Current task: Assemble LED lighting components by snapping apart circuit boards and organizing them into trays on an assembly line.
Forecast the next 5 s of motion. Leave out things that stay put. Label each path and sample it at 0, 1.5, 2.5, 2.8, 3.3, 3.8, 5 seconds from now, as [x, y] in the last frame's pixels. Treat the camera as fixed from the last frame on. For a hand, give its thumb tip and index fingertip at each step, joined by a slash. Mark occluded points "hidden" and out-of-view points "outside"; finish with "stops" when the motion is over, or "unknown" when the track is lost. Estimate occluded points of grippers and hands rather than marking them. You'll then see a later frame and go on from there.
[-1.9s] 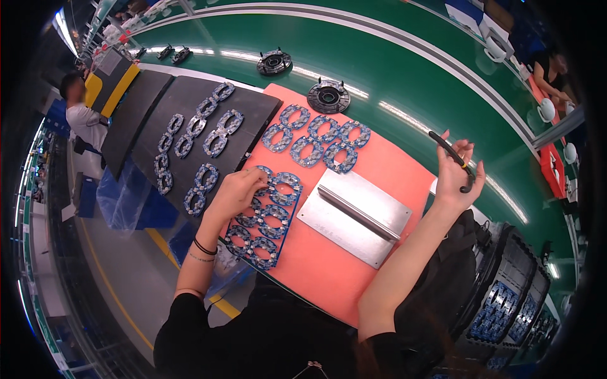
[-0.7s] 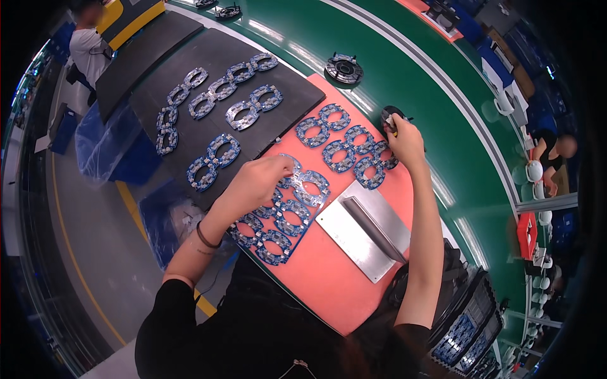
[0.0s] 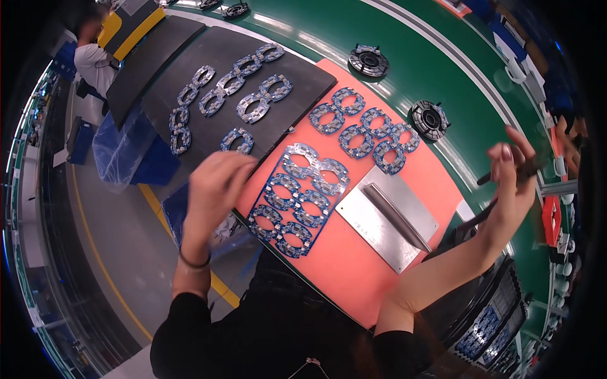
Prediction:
black-handled cutting pliers: [520, 171] [527, 209] [530, 217] [531, 217] [531, 216] [533, 220] [527, 211]
left hand: [248, 165]/[250, 160] [286, 166]/[292, 161] [280, 156]/[283, 150] [277, 152]/[280, 150] [282, 154]/[281, 148] [279, 149]/[281, 147] [281, 155]/[283, 152]
right hand: [508, 147]/[508, 127] [519, 184]/[523, 167] [522, 190]/[525, 174] [525, 191]/[527, 176] [523, 191]/[526, 175] [525, 194]/[528, 178] [524, 192]/[524, 170]

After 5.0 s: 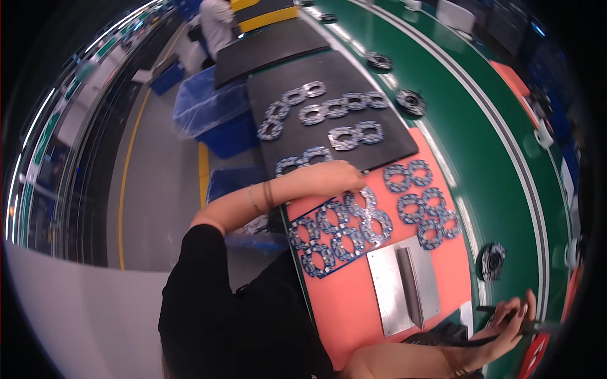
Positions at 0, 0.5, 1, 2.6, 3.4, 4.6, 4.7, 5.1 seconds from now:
black-handled cutting pliers: [520, 325] [522, 320] [519, 333] [518, 360] [519, 341] [520, 347] [522, 348] [516, 365]
left hand: [349, 189]/[352, 187] [351, 187]/[351, 183] [245, 178]/[244, 176] [366, 246]/[376, 241] [345, 242]/[349, 235] [228, 170]/[230, 165] [205, 151]/[210, 142] [351, 255]/[358, 250]
right hand: [525, 307]/[533, 288] [529, 298]/[537, 278] [524, 316]/[531, 300] [520, 340]/[529, 326] [525, 318]/[531, 303] [526, 329]/[532, 313] [528, 330]/[536, 312] [521, 352]/[534, 329]

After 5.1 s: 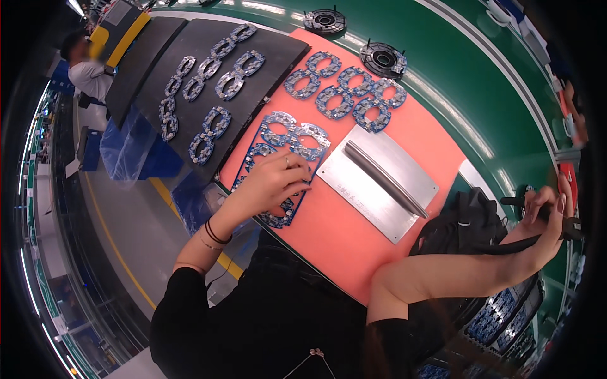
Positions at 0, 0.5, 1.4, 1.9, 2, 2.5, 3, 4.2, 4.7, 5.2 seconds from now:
black-handled cutting pliers: [561, 224] [560, 217] [549, 208] [553, 207] [553, 210] [553, 218] [549, 212] [545, 203] [542, 198] [539, 194]
left hand: [305, 185]/[307, 177] [300, 175]/[304, 172] [299, 184]/[301, 177] [278, 173]/[278, 169] [243, 177]/[243, 173] [289, 183]/[290, 177] [280, 169]/[279, 164] [243, 167]/[244, 163] [275, 184]/[274, 170] [275, 173]/[274, 168]
right hand: [560, 206]/[561, 170] [557, 194]/[557, 160] [556, 196]/[555, 156] [555, 189]/[554, 155] [556, 194]/[555, 160] [558, 202]/[557, 163] [556, 198]/[556, 160] [554, 190]/[551, 155] [551, 187]/[548, 158] [550, 182]/[543, 161]

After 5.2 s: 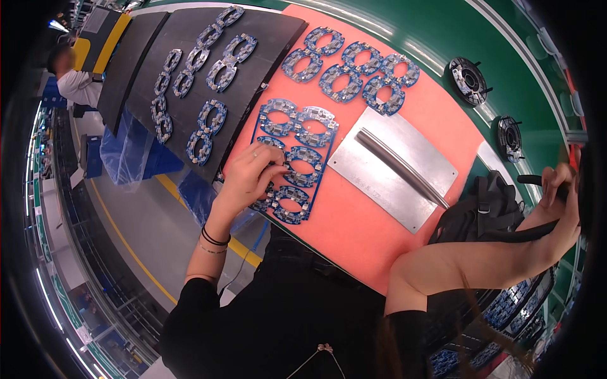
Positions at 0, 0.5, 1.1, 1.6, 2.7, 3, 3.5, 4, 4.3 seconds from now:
left hand: [282, 167]/[279, 162] [279, 157]/[282, 151] [272, 151]/[276, 148] [274, 154]/[277, 150] [261, 171]/[261, 159] [277, 163]/[279, 155] [273, 160]/[274, 156] [260, 150]/[261, 143] [263, 151]/[267, 143]
right hand: [574, 184]/[568, 161] [575, 180]/[573, 142] [575, 190]/[575, 150] [575, 186]/[573, 148] [574, 178]/[571, 142] [577, 189]/[576, 151] [574, 184]/[573, 153] [573, 183]/[564, 162] [573, 185]/[563, 170]

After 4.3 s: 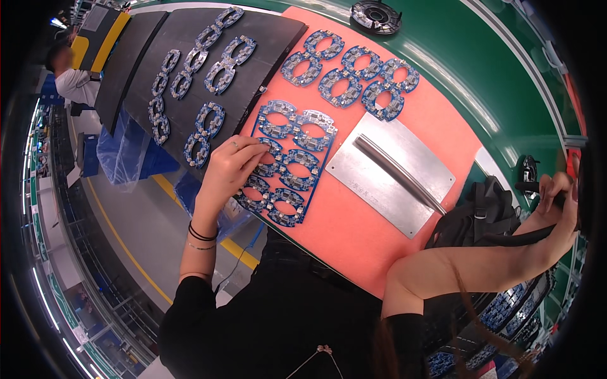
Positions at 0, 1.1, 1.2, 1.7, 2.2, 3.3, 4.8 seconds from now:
black-handled cutting pliers: [561, 200] [559, 196] [559, 197] [559, 198] [558, 199] [557, 189] [559, 202]
left hand: [260, 154]/[264, 147] [254, 168]/[256, 161] [255, 168]/[257, 161] [239, 161]/[239, 155] [244, 159]/[247, 153] [209, 188]/[210, 179] [255, 189]/[252, 186]
right hand: [571, 194]/[561, 178] [569, 184]/[567, 147] [568, 189]/[566, 149] [570, 192]/[563, 172] [569, 193]/[560, 182] [567, 184]/[559, 169] [569, 187]/[568, 154]

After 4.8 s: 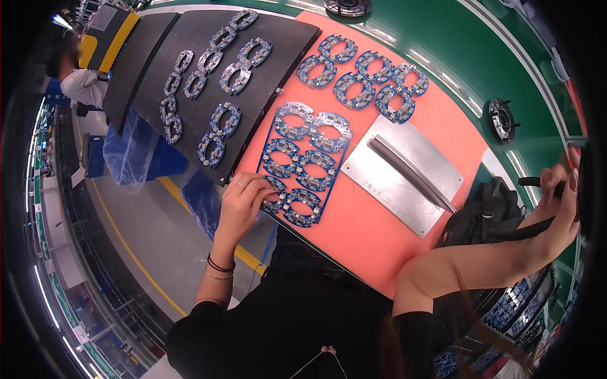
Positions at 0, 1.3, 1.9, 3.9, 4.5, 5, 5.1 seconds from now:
left hand: [269, 189]/[266, 185] [264, 192]/[269, 189] [270, 192]/[274, 189] [247, 190]/[251, 185] [246, 200]/[244, 196] [254, 199]/[264, 192] [254, 200]/[264, 193]
right hand: [570, 179]/[567, 149] [577, 196]/[569, 172] [578, 195]/[571, 168] [573, 190]/[569, 166] [574, 198]/[570, 166] [572, 190]/[563, 190] [572, 190]/[563, 191]

